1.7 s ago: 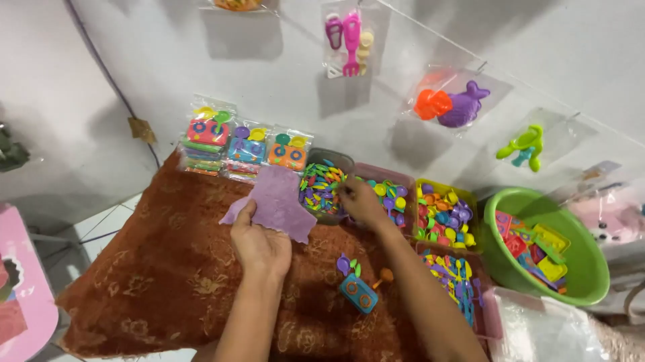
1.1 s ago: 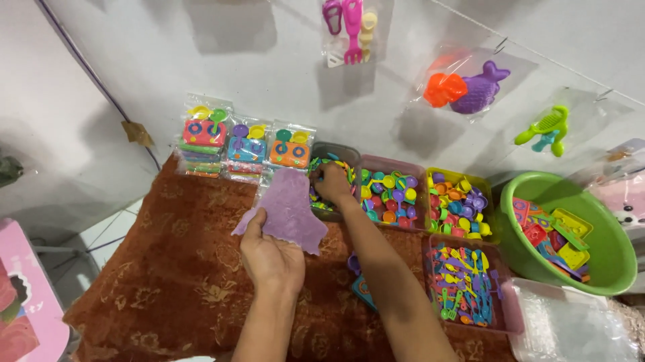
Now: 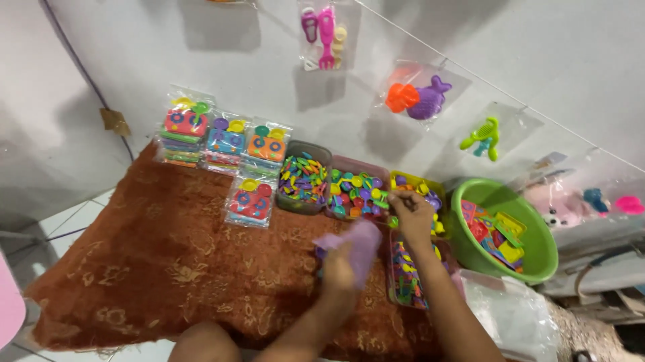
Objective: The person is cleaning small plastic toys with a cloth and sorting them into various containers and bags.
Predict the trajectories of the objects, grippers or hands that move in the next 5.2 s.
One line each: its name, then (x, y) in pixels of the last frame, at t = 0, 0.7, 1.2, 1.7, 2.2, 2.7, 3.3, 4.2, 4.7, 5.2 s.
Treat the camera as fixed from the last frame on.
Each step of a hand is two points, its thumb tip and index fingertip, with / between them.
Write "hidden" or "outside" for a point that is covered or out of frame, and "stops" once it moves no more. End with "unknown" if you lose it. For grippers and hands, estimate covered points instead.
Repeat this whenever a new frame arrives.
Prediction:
purple cloth: (355, 248) (336, 260) (327, 249) (353, 241) (358, 244) (356, 247) (354, 249) (351, 238) (352, 233) (357, 243)
small yellow toy piece: hidden hidden hidden (368, 197) (371, 234) (368, 240) (366, 240) (360, 239) (356, 237) (372, 229)
left hand: (360, 232)/(368, 233) (340, 246)/(354, 240) (342, 250)/(354, 244) (339, 232)/(349, 231) (344, 230)/(357, 227) (343, 233)/(353, 231) (343, 233)/(354, 232) (337, 228)/(348, 228) (338, 230)/(350, 229) (343, 231)/(355, 228)
right hand: (390, 198)/(391, 195) (284, 171)/(288, 163) (296, 157)/(297, 154) (372, 201)/(374, 185) (374, 244)/(375, 235) (372, 250)/(369, 242) (374, 251)/(369, 239) (369, 257)/(362, 242) (363, 260)/(359, 240) (375, 248)/(371, 235)

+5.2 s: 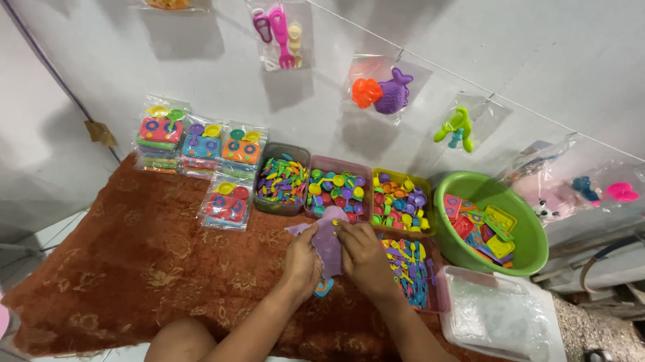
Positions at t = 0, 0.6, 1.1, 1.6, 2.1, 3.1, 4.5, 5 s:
small yellow toy piece: (336, 226) (322, 236) (334, 229) (330, 232) (340, 234) (328, 236) (338, 236) (342, 235)
right hand: (340, 246)/(335, 232) (327, 256)/(324, 244) (338, 247)/(333, 234) (333, 252)/(326, 239) (345, 245)/(337, 232) (336, 252)/(329, 238) (343, 244)/(335, 230) (346, 243)/(340, 229)

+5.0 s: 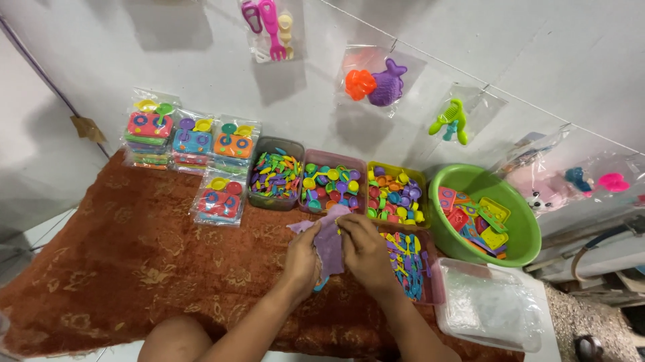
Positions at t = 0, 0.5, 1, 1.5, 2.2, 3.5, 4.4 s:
small yellow toy piece: (339, 230) (333, 237) (325, 239) stops
right hand: (343, 238)/(336, 224) (338, 241)/(332, 229) (333, 249)/(325, 236) (336, 246)/(329, 232) stops

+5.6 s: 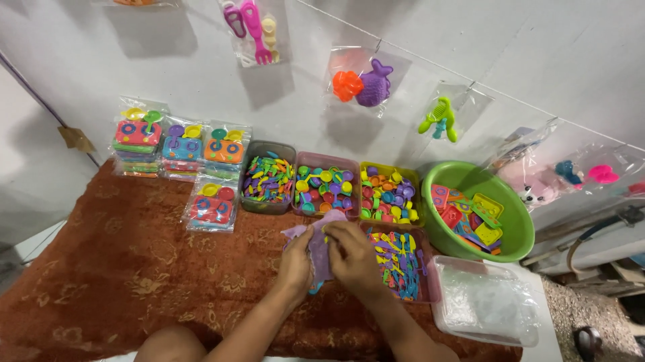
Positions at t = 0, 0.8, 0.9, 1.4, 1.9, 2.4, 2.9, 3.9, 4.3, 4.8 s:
small yellow toy piece: (326, 238) (328, 229) (320, 242) (314, 242) (321, 233) (326, 228) (330, 228) (314, 239) stops

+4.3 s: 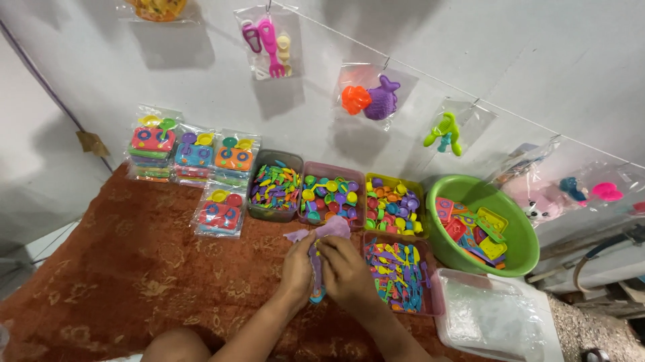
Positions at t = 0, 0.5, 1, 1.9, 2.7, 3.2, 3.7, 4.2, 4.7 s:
purple cloth: (319, 245) (318, 246) (319, 249) (306, 242) (275, 231) (270, 239) (293, 239) (299, 242) (299, 242)
small yellow toy piece: (317, 248) (320, 247) (327, 241) (335, 258) (327, 262) stops
left hand: (307, 239)/(320, 235) (308, 240)/(320, 235) (307, 237)/(317, 241) (302, 222)/(302, 242) (279, 210)/(268, 229) (269, 212)/(264, 225) (285, 215)/(280, 230) (293, 216)/(288, 233) (295, 215)/(287, 232)
right hand: (325, 261)/(319, 245) (325, 258)/(321, 246) (329, 254)/(325, 243) (345, 261)/(338, 258) (417, 270)/(411, 261) (421, 275)/(418, 270) (397, 264)/(396, 262) (378, 259)/(378, 258) (416, 275)/(415, 278)

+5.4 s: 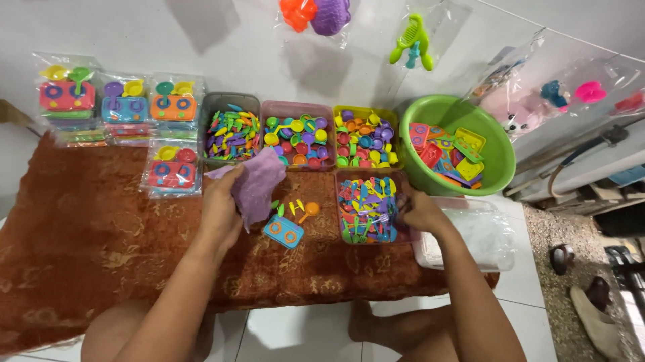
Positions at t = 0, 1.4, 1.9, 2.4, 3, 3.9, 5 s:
purple cloth: (256, 185) (289, 202) (290, 204) (323, 202) (325, 220) (309, 201) (292, 199)
blue toy utensil set: hidden hidden (380, 167) (363, 155) (387, 190) (302, 188) (287, 181)
left hand: (241, 159)/(244, 173) (280, 175)/(280, 190) (276, 178)/(280, 188) (302, 175)/(315, 179) (313, 199)/(318, 203) (294, 190)/(307, 189) (290, 194)/(292, 185)
right hand: (397, 217)/(397, 204) (362, 199)/(365, 204) (385, 172)/(394, 176) (371, 169)/(376, 178) (398, 189)/(408, 196) (314, 207)/(316, 213) (307, 202)/(298, 184)

